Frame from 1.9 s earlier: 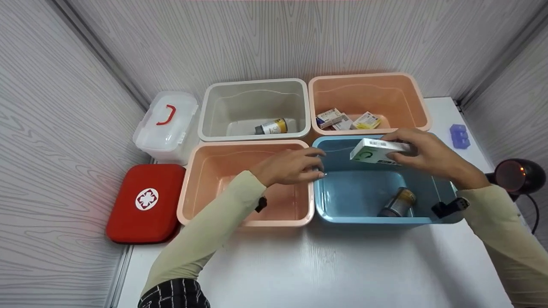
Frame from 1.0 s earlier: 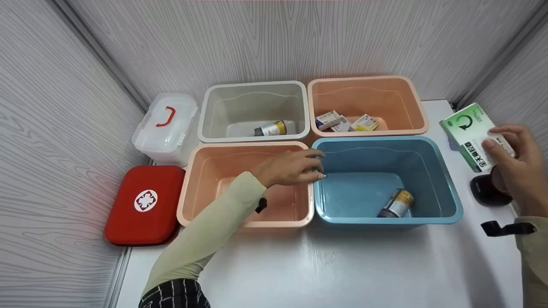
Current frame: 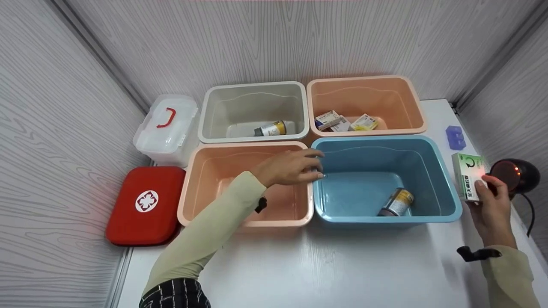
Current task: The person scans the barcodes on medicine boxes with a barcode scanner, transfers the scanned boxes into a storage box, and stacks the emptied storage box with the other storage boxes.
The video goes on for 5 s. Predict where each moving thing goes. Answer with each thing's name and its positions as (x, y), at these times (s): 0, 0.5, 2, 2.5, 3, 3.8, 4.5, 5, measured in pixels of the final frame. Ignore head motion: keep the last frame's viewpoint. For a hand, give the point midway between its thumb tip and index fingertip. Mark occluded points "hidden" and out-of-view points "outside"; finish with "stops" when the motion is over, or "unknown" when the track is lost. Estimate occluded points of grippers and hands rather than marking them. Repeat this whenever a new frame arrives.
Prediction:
green and white medicine box: (471, 176) (480, 163) (376, 124) stops
yellow and white medicine bottle with gray cap: (396, 204) (396, 204) (396, 204) (396, 204) (395, 205) (374, 211) (360, 177) (376, 148)
right hand: (475, 175) (485, 162) (386, 110) (377, 165) (380, 193) (370, 208) (354, 168) (379, 142)

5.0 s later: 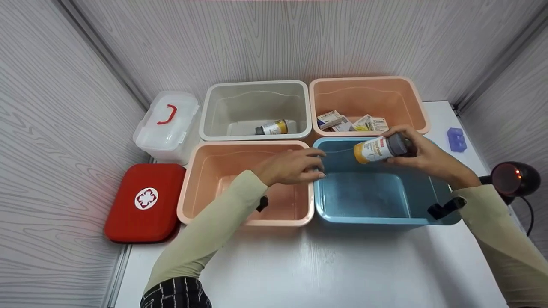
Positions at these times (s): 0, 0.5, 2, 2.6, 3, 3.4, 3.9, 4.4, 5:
yellow and white medicine bottle with gray cap: (380, 149) (406, 138) (469, 148) (481, 182) (479, 191) (478, 193) (479, 188) stops
right hand: (381, 143) (404, 136) (465, 152) (477, 177) (477, 184) (480, 186) (478, 182) (469, 181) (484, 180)

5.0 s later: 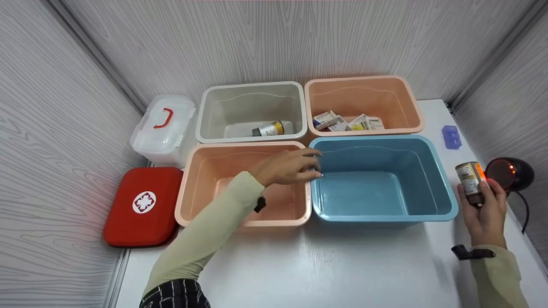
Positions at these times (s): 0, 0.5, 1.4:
yellow and white medicine bottle with gray cap: (473, 182) (478, 174) (388, 100)
right hand: (479, 176) (482, 168) (389, 88)

